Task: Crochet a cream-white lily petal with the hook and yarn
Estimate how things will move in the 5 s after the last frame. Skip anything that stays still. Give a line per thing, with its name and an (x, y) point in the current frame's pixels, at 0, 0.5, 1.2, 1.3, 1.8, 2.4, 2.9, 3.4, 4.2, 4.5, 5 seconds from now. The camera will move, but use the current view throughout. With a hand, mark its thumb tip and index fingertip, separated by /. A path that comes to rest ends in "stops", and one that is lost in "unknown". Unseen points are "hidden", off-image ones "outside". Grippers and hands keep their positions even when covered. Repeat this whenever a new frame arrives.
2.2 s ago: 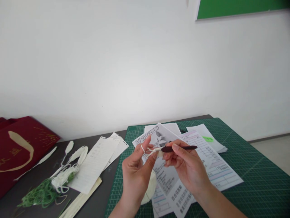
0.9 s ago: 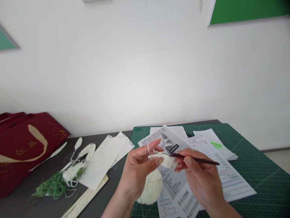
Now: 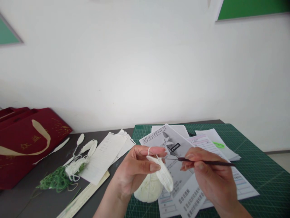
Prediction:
dark-handled crochet hook: (200, 162) (200, 160) (204, 159) (205, 159) (205, 161) (186, 151) (189, 151) (191, 147) (200, 151) (199, 150) (195, 148)
cream-white crocheted petal: (164, 174) (162, 187) (162, 176) (162, 173) (157, 175) (168, 157) (172, 159) (185, 163) (184, 166) (179, 162) (175, 159)
left hand: (159, 168)/(161, 151) (158, 180)/(165, 162) (168, 170)/(173, 154) (169, 171)/(173, 153) (162, 181)/(173, 161) (169, 153)/(171, 150) (177, 155)/(175, 151) (165, 156)/(167, 169) (180, 160)/(177, 140) (174, 153)/(168, 134) (172, 154)/(165, 132)
right hand: (198, 164)/(194, 159) (201, 161)/(196, 161) (204, 161)/(199, 160) (204, 161)/(199, 161) (205, 163)/(199, 162) (185, 148)/(179, 147) (175, 154)/(175, 145) (186, 151)/(182, 150) (181, 159)/(183, 158) (180, 156)/(181, 154) (183, 149)/(181, 149)

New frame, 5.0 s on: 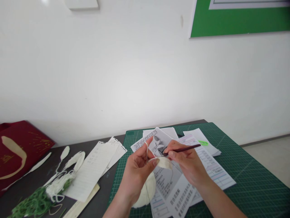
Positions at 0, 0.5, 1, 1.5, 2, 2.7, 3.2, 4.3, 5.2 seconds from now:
dark-handled crochet hook: (179, 150) (172, 151) (174, 150) (170, 177) (174, 154) (178, 150) (187, 152) (173, 180) (169, 184)
cream-white crocheted petal: (163, 163) (160, 163) (160, 162) (157, 158) (159, 163) (163, 175) (164, 177) (155, 157) (155, 157)
left hand: (160, 158)/(154, 137) (159, 158)/(153, 137) (158, 156)/(149, 137) (156, 154)/(148, 140) (155, 158)/(150, 141) (160, 167)/(156, 148) (162, 169)/(159, 150) (153, 157)/(148, 148) (153, 156)/(144, 141)
right hand: (170, 152)/(168, 152) (168, 149)/(166, 148) (169, 148)/(167, 146) (169, 172)/(160, 165) (169, 156)/(169, 151) (177, 147)/(175, 150) (185, 152)/(180, 155) (170, 178)/(159, 172) (169, 184)/(157, 177)

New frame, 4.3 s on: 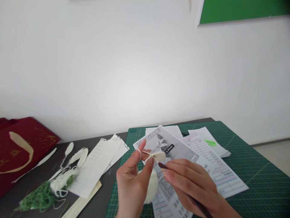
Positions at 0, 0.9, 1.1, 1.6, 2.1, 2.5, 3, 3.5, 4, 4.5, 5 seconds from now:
dark-handled crochet hook: (178, 184) (173, 187) (178, 185) (200, 165) (178, 149) (180, 150) (177, 147) (180, 147) (179, 146) (179, 149) (179, 150)
cream-white crocheted petal: (157, 157) (158, 157) (157, 157) (164, 170) (165, 164) (160, 158) (167, 169) (173, 171) (166, 166) (163, 165) (159, 158)
left hand: (155, 157)/(150, 148) (155, 156)/(146, 140) (156, 156)/(148, 141) (162, 169)/(157, 149) (163, 168)/(159, 154) (163, 160)/(160, 149) (151, 158)/(155, 172) (154, 171)/(148, 184) (166, 172)/(165, 145) (163, 165)/(159, 142) (161, 158)/(152, 141)
right hand: (174, 181)/(162, 175) (173, 188)/(160, 180) (175, 180)/(163, 176) (187, 165)/(183, 166) (178, 144)/(174, 149) (177, 147)/(173, 148) (172, 145)/(168, 152) (171, 148)/(170, 155) (172, 145)/(168, 151) (171, 149)/(168, 149) (172, 148)/(169, 147)

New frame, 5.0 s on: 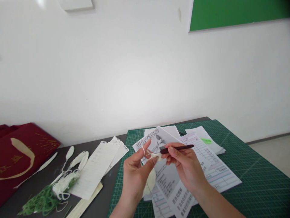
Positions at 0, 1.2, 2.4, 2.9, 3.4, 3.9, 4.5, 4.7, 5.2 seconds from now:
dark-handled crochet hook: (174, 149) (178, 155) (179, 161) (181, 163) (184, 162) (184, 164) (189, 174) (189, 173) (179, 159)
cream-white crocheted petal: (156, 157) (154, 171) (153, 183) (152, 198) (155, 182) (149, 192) (146, 200) (146, 201) (151, 192)
left hand: (158, 157)/(150, 141) (150, 169)/(151, 148) (151, 182)/(154, 157) (147, 195)/(157, 167) (157, 178)/(159, 156) (153, 187)/(158, 157) (148, 199)/(160, 166) (149, 202)/(161, 169) (158, 193)/(161, 167)
right hand: (168, 147)/(165, 147) (172, 157)/(171, 153) (174, 164)/(172, 161) (177, 168)/(173, 167) (178, 166)/(176, 163) (178, 170)/(175, 167) (182, 182)/(177, 183) (181, 181)/(177, 181) (176, 159)/(174, 162)

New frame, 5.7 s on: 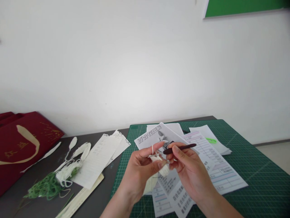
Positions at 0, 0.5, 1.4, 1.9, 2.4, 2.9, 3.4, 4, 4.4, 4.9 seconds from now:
dark-handled crochet hook: (178, 149) (174, 146) (176, 147) (178, 142) (191, 119) (196, 137) (191, 132) (181, 137) (185, 137) (179, 141)
cream-white crocheted petal: (162, 167) (160, 162) (160, 160) (167, 151) (180, 136) (190, 156) (188, 148) (172, 148) (179, 149) (172, 157)
left hand: (168, 163)/(164, 145) (161, 158)/(161, 144) (163, 154)/(159, 141) (169, 146)/(169, 135) (141, 131)/(151, 127) (145, 167)/(132, 193) (146, 150)/(133, 171) (157, 134)/(152, 117) (140, 137)/(142, 144) (152, 134)/(161, 136)
right hand: (173, 147)/(170, 148) (172, 144)/(168, 146) (172, 144)/(168, 145) (170, 140)/(166, 140) (186, 117)/(179, 118) (189, 138)/(184, 138) (190, 133)/(185, 133) (175, 138)/(173, 138) (180, 139)/(178, 140) (172, 144)/(170, 146)

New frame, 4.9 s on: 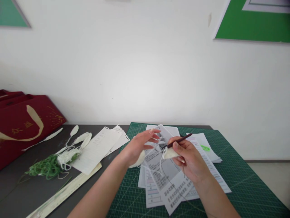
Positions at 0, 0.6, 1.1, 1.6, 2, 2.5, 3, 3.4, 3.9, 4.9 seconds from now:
dark-handled crochet hook: (179, 141) (203, 138) outside outside (248, 157) (217, 183) (207, 190) (201, 186) (183, 167) (170, 151)
cream-white crocheted petal: (170, 154) (200, 149) outside outside (233, 168) (207, 202) (190, 207) (180, 194) (172, 180) (161, 159)
ball of cream-white yarn: (137, 159) (205, 173) (215, 174) (118, 140) (108, 164) stops
left hand: (155, 132)/(162, 136) (171, 150)/(177, 143) (214, 189)/(222, 173) (125, 138)/(127, 131) (109, 173)/(129, 151) (145, 155)/(153, 160) (168, 175)/(158, 199) (176, 194)/(173, 157) (170, 171)/(160, 145) (161, 152)/(154, 135)
right hand: (172, 142)/(170, 144) (204, 139)/(198, 140) outside outside (242, 157)/(231, 154) (208, 183)/(200, 181) (198, 193)/(189, 191) (187, 185)/(181, 181) (176, 165)/(173, 160) (163, 150)/(163, 147)

